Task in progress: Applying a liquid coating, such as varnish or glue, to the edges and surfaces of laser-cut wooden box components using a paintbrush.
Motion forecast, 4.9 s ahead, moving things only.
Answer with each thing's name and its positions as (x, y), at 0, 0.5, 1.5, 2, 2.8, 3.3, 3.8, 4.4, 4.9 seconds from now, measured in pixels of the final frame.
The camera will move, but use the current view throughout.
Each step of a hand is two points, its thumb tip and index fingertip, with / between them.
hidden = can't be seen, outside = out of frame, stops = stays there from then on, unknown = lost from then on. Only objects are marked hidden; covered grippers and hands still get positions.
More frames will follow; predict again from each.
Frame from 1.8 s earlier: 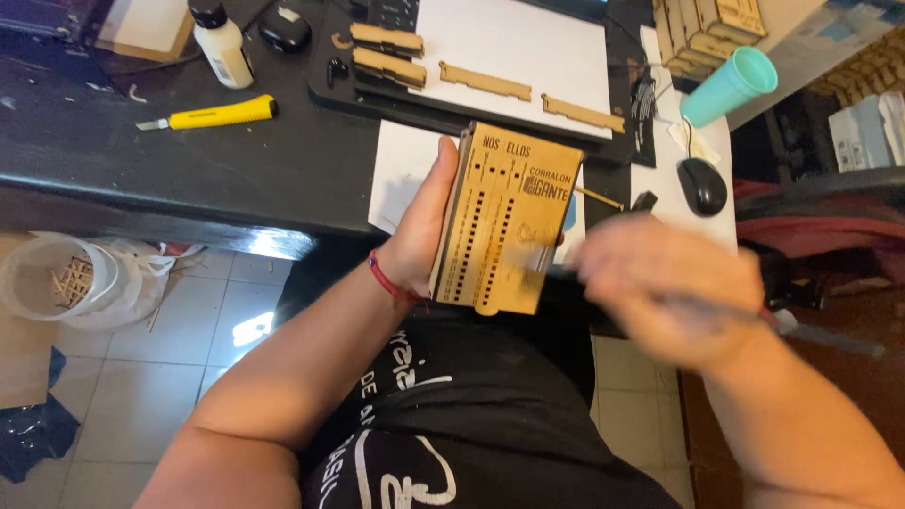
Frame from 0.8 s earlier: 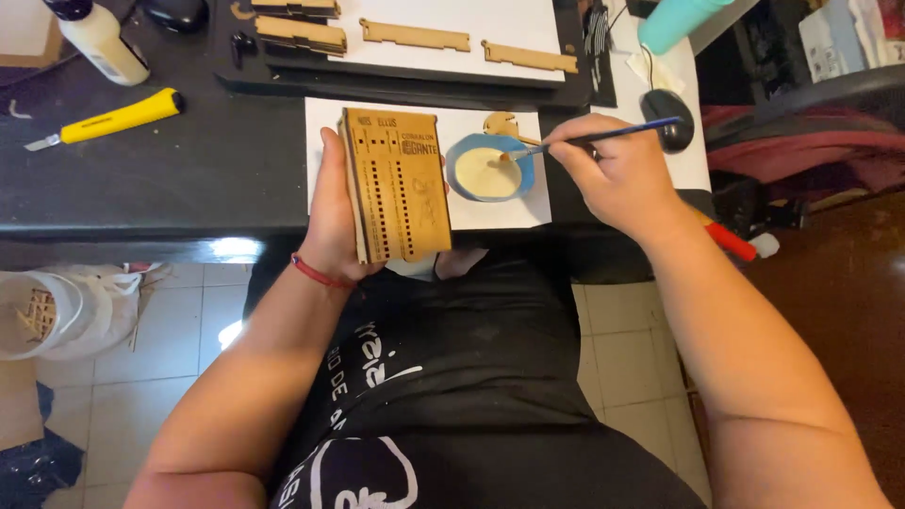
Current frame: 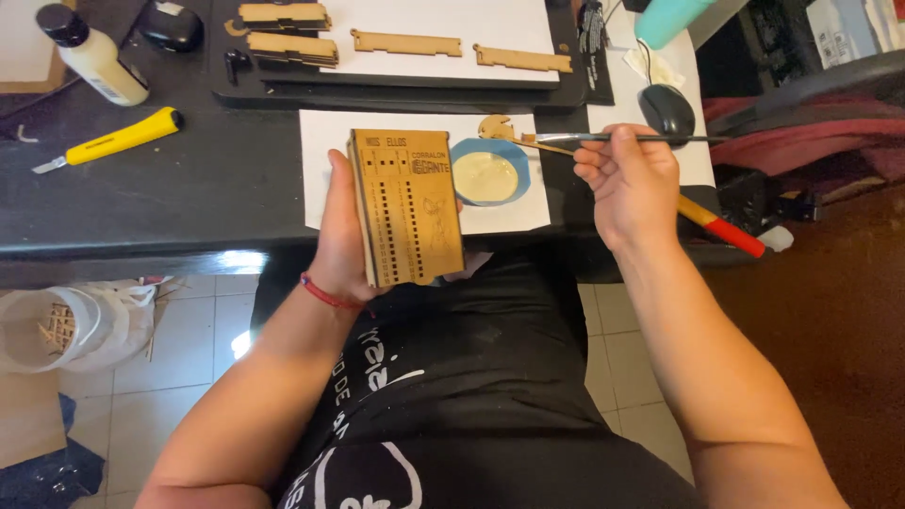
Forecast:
engraved wooden scoreboard box: (406, 208) (437, 200) (442, 197) (447, 197) (437, 186) (432, 179) (437, 177) (453, 171) (452, 172)
black-handled paintbrush: (617, 137) (566, 219) (534, 347) (559, 247) (543, 314) (585, 289) (580, 295) (594, 275) (628, 292)
left hand: (333, 150)/(431, 150) (361, 149)/(454, 137) (356, 138)/(479, 151) (364, 135)/(484, 139) (350, 127)/(472, 135) (341, 125)/(471, 138) (346, 120)/(474, 126) (367, 117)/(489, 111) (366, 121)/(493, 109)
right hand: (619, 128)/(608, 131) (504, 208)/(513, 197) (472, 330)/(465, 316) (482, 233)/(472, 221) (467, 308)/(457, 295) (489, 293)/(481, 293) (501, 284)/(491, 286) (514, 288)/(507, 276) (554, 285)/(549, 277)

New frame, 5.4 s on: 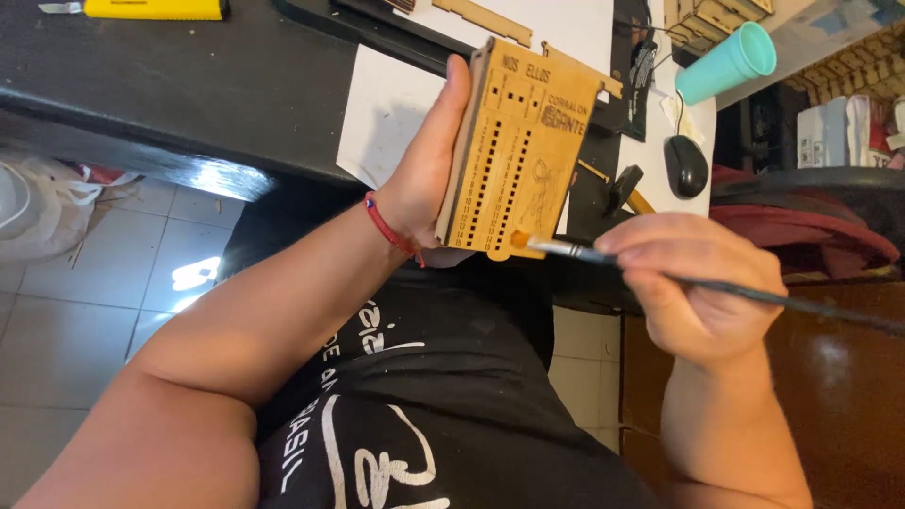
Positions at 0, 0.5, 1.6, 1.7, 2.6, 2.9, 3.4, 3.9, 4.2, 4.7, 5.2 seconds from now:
engraved wooden scoreboard box: (519, 150) (530, 170) (519, 193) (518, 192) (516, 202) (514, 205) (512, 196) (512, 197) (515, 209) stops
black-handled paintbrush: (704, 283) (711, 272) (699, 278) (710, 253) (703, 259) (704, 255) (685, 326) (701, 308) (685, 305) (666, 319) (665, 314)
left hand: (454, 67)/(575, 105) (470, 87)/(586, 129) (480, 98)/(581, 161) (476, 100)/(579, 159) (480, 106)/(571, 172) (477, 103)/(573, 168) (468, 91)/(573, 161) (467, 89)/(576, 161) (474, 98)/(578, 169) (481, 102)/(582, 177) (490, 108)/(579, 184)
right hand: (618, 268)/(610, 263) (616, 267)/(607, 255) (594, 240)/(593, 226) (608, 235)/(604, 234) (619, 236)/(617, 227) (618, 249)/(633, 239) (596, 284)/(602, 274) (634, 265)/(642, 256) (631, 257)/(642, 254) (609, 263)/(615, 258) (597, 278)/(602, 270)

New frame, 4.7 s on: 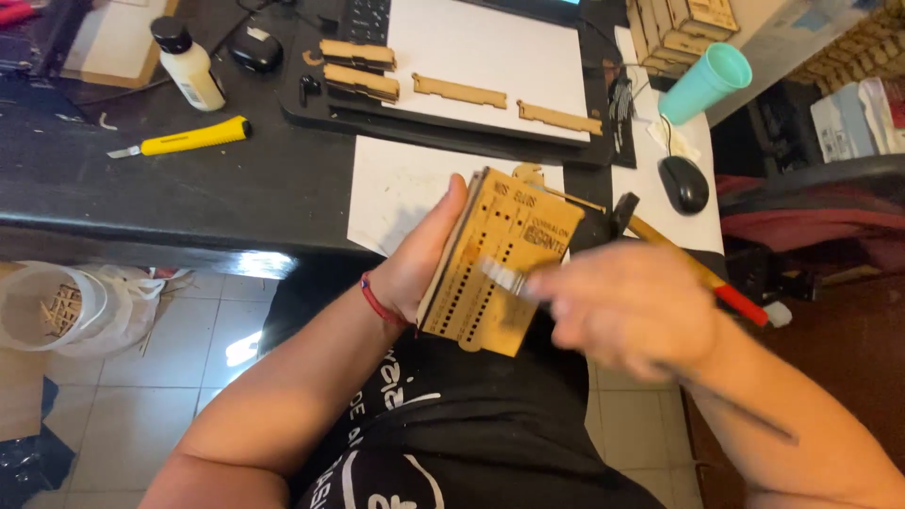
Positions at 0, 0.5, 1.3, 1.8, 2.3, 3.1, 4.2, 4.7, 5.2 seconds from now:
engraved wooden scoreboard box: (499, 262) (501, 266) (504, 228) (509, 235) (505, 234) (506, 243) (500, 233) (504, 243) (504, 255)
black-handled paintbrush: (636, 349) (635, 344) (629, 378) (616, 335) (643, 330) (649, 293) (695, 376) (726, 283) (730, 282)
left hand: (452, 175)/(556, 223) (460, 179)/(554, 230) (449, 153)/(552, 195) (459, 158)/(560, 198) (455, 159)/(556, 201) (465, 169)/(554, 203) (439, 161)/(551, 193) (447, 167)/(555, 200) (448, 174)/(559, 212)
right hand: (575, 302)/(581, 298) (568, 317)/(571, 310) (569, 346)/(573, 330) (553, 312)/(553, 307) (573, 312)/(574, 310) (577, 254)/(588, 256) (611, 339)/(620, 334) (659, 271)/(655, 273) (680, 258)/(666, 267)

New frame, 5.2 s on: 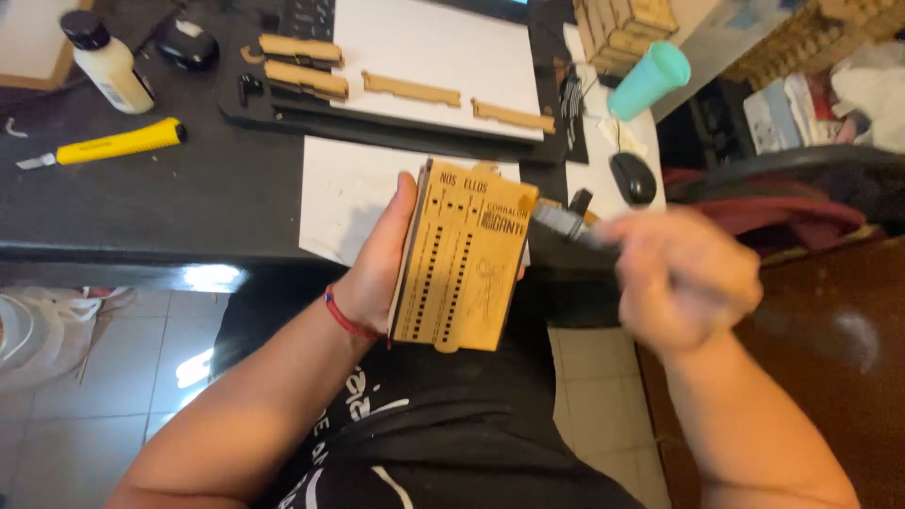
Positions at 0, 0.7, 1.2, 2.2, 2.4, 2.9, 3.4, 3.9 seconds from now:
engraved wooden scoreboard box: (462, 256) (453, 249) (450, 245) (398, 273) (380, 249) (433, 199) (440, 200) (431, 198)
black-handled paintbrush: (679, 273) (673, 235) (539, 308) (509, 313) (639, 263) (574, 197) (562, 198) (572, 210)
left hand: (400, 174)/(515, 209) (381, 170)/(503, 197) (373, 199)/(403, 210) (408, 375)/(390, 234) (380, 362)/(379, 238) (435, 277)/(434, 202) (441, 275)/(434, 201) (439, 279)/(421, 197)
right hand: (632, 251)/(620, 260) (668, 253)/(659, 226) (522, 311)/(520, 272) (505, 340)/(483, 289) (630, 250)/(608, 216) (543, 204)/(535, 193) (529, 205)/(527, 202) (538, 204)/(540, 209)

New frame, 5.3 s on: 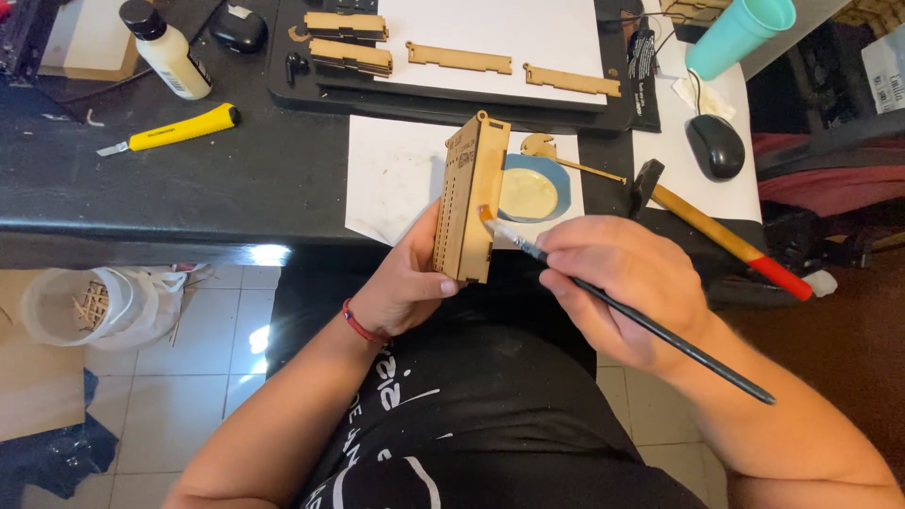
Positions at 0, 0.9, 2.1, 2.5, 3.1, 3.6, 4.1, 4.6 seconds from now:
engraved wooden scoreboard box: (471, 198) (481, 215) (479, 199) (481, 198) (483, 191) (479, 189) (490, 211) (489, 213)
black-handled paintbrush: (619, 305) (686, 263) (645, 386) (639, 382) (678, 336) (690, 319) (714, 291) (737, 270)
left hand: (456, 284)/(474, 190) (453, 305)/(482, 199) (456, 296)/(474, 191) (459, 292)/(477, 188) (458, 290)/(487, 188) (453, 293)/(487, 189) (454, 308)/(495, 194) (454, 310)/(493, 198)
right hand: (553, 272)/(557, 263) (601, 228)/(614, 210) (552, 346)/(560, 326) (544, 349)/(551, 328) (593, 304)/(601, 296) (613, 315)/(615, 297) (631, 270)/(634, 263) (638, 225)/(644, 250)

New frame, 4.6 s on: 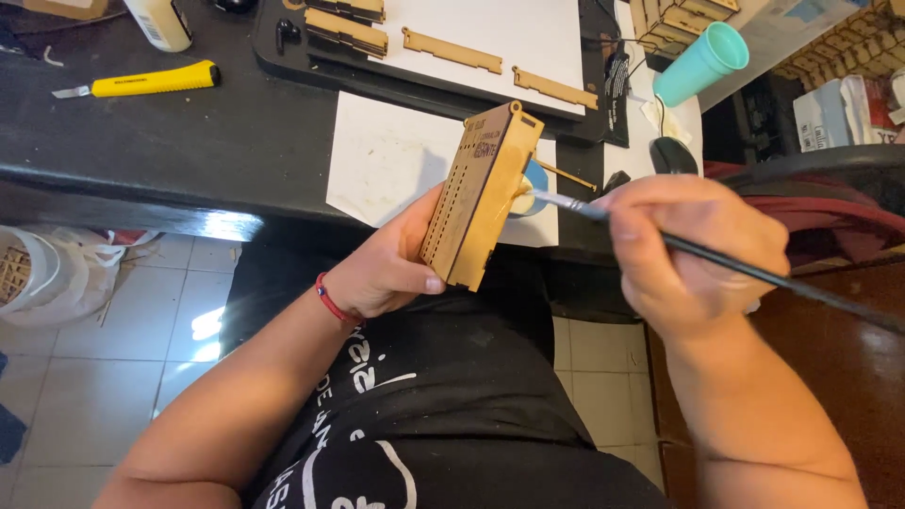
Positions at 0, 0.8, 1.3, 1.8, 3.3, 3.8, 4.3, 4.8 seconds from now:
engraved wooden scoreboard box: (481, 197) (494, 228) (491, 237) (492, 239) (489, 235) (492, 235) stops
black-handled paintbrush: (707, 254) (737, 262) (771, 197) (758, 233) (702, 342) (673, 366) (718, 328) (749, 340)
left hand: (443, 285)/(483, 185) (443, 305)/(497, 195) (443, 312)/(499, 206) (443, 312)/(497, 209) (435, 308)/(499, 210) (435, 307)/(497, 213) (441, 314)/(502, 217) (442, 310)/(506, 217)
right hand: (625, 210)/(626, 236) (673, 211)/(664, 242) (704, 162)/(691, 189) (709, 186)/(694, 214) (631, 283)/(654, 301) (603, 321)/(624, 315) (629, 279)/(644, 275) (658, 295)/(660, 300)

